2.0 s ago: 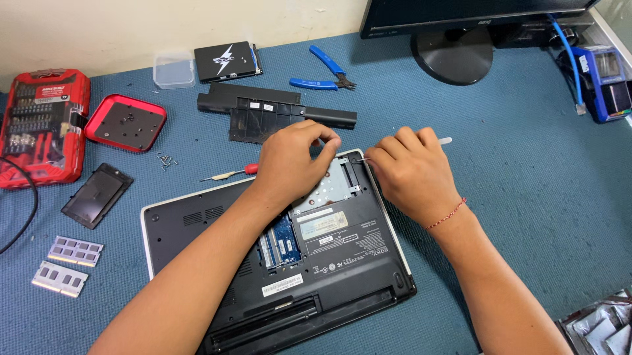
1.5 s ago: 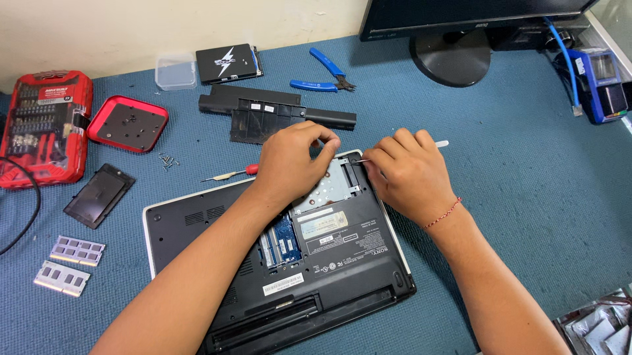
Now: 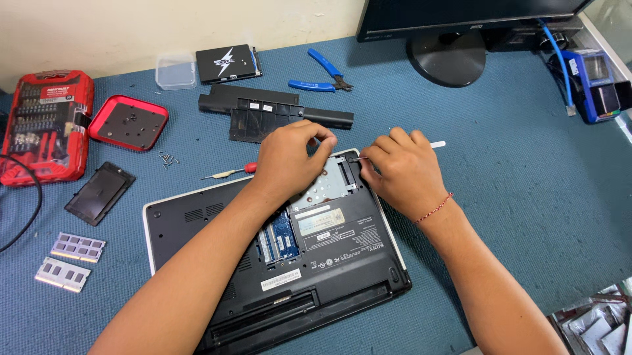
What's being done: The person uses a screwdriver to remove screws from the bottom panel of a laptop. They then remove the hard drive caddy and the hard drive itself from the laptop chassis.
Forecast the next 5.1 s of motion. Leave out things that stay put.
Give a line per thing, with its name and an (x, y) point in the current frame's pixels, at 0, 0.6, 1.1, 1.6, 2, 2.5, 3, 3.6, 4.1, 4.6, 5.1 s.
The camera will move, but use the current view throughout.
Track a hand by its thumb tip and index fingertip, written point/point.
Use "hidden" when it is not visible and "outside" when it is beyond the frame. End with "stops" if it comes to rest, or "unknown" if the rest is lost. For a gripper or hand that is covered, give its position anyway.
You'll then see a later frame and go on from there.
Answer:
silver metal tweezers: (367, 158) (366, 154) (299, 155) (399, 132) (398, 132) (395, 132) (394, 132) (393, 130) (395, 130) (312, 146) (266, 172)
left hand: (331, 138)/(332, 139) (299, 118)/(303, 117) (261, 156)/(263, 149) (337, 160)/(342, 151) (346, 160)/(354, 153) (348, 158)/(348, 155) (345, 165)/(345, 166) (332, 165)/(349, 146) (331, 179)/(350, 160) (238, 172)/(256, 147) (240, 173)/(247, 174)
right hand: (367, 156)/(368, 156) (362, 157)/(360, 156) (300, 153)/(297, 151) (388, 133)/(387, 129) (391, 135)/(390, 131) (387, 135)/(387, 132) (387, 135)/(386, 131) (387, 135)/(385, 130) (389, 136)/(387, 130) (308, 146)/(301, 141) (271, 174)/(269, 172)

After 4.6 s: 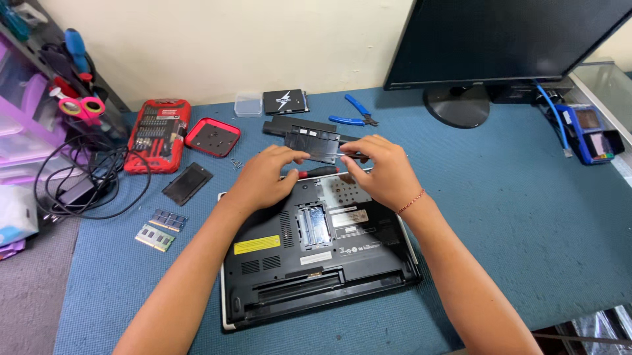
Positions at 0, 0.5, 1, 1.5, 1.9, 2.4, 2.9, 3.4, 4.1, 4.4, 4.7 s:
silver metal tweezers: (350, 156) (312, 176) (319, 183) (322, 181) (324, 179) (324, 176) (322, 176) (325, 176) (325, 175) (324, 175) (320, 178)
left hand: (292, 174)/(307, 157) (291, 177)/(295, 179) stops
right hand: (346, 156)/(342, 151) (316, 178)/(314, 176) (321, 185)/(321, 185) (324, 183)/(325, 183) (319, 181)/(320, 179) (320, 181)/(316, 177) (316, 180)/(316, 176) (315, 182)/(317, 176) (316, 182)/(317, 178) stops

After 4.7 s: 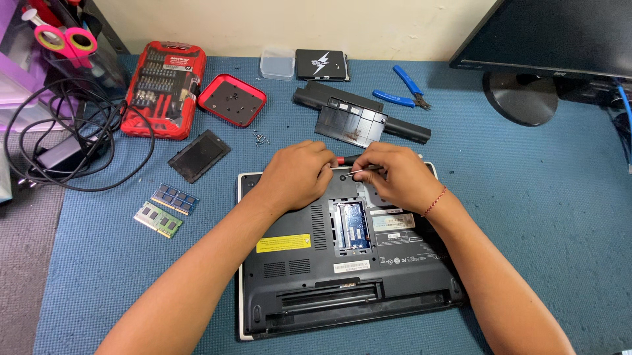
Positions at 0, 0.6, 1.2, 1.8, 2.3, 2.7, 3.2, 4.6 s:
silver metal tweezers: (362, 171) (362, 171) (363, 169) (363, 169) (360, 168) (358, 165) (359, 156) (355, 160)
left hand: (327, 166)/(330, 167) (328, 166)/(331, 167) (328, 166)/(329, 171) (328, 166)/(327, 171) (325, 164)/(329, 170) (339, 173)/(336, 171) (333, 153)/(336, 154) (341, 163)/(339, 159)
right hand: (356, 176)/(356, 174) (354, 174)/(357, 174) (354, 171)/(357, 173) (353, 170)/(355, 172) (352, 169)/(354, 171) (351, 168)/(354, 166) (355, 158)/(354, 153) (355, 157)/(352, 160)

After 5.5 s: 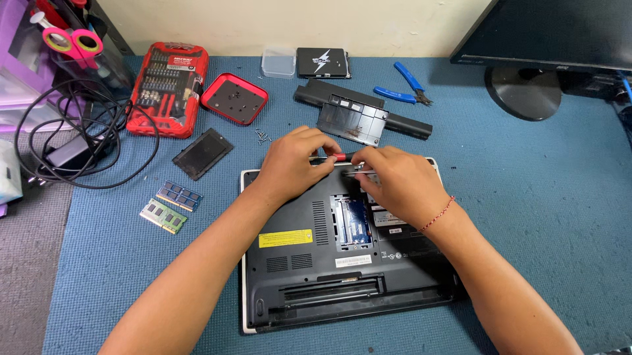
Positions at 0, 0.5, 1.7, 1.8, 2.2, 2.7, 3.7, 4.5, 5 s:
silver metal tweezers: (365, 173) (351, 175) (353, 173) (351, 173) (353, 175) (357, 172) stops
right hand: (363, 177)/(361, 165) (359, 176)/(359, 178) (354, 177)/(359, 175) (356, 175)/(360, 175) (361, 174)/(364, 176) (368, 170)/(364, 168) (369, 177)/(359, 171) stops

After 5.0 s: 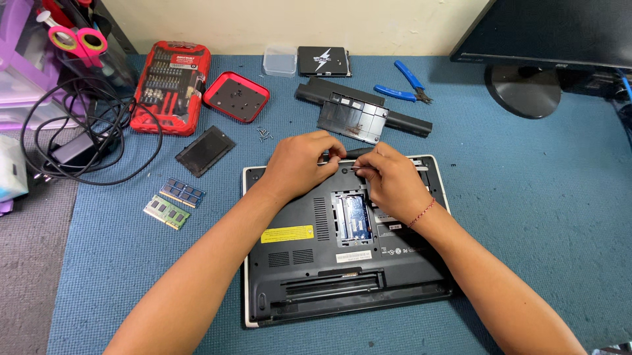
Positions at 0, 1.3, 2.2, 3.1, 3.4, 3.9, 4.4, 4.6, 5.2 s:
silver metal tweezers: (361, 168) (358, 167) (359, 167) (358, 167) (359, 167) (359, 158) (368, 146) (372, 145) (388, 146)
left hand: (336, 159)/(338, 158) (336, 159)/(338, 156) (337, 158)/(339, 156) (336, 159)/(338, 156) (336, 158)/(338, 156) (337, 160)/(340, 156) (346, 170)/(340, 162) (347, 169)/(339, 162) (341, 169)/(339, 174)
right hand: (358, 167)/(357, 168) (357, 168)/(358, 167) (356, 166)/(357, 167) (357, 166)/(357, 167) (356, 166)/(356, 168) (361, 157)/(363, 158) (375, 150)/(365, 145) (374, 151)/(364, 141) (382, 146)/(375, 136)

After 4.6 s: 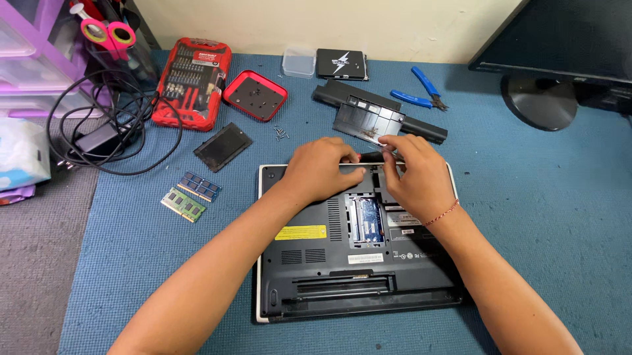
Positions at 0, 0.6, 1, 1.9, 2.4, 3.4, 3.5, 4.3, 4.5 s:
silver metal tweezers: (388, 148) (403, 150) (383, 162) (432, 158) (388, 157) stops
left hand: (361, 171)/(354, 164) (354, 171)/(352, 176) (352, 163)/(344, 166) (349, 146)/(354, 153) stops
right hand: (389, 154)/(380, 143) (397, 150)/(391, 140) (383, 166)/(379, 160) (379, 166)/(377, 170) (364, 163)/(366, 168) stops

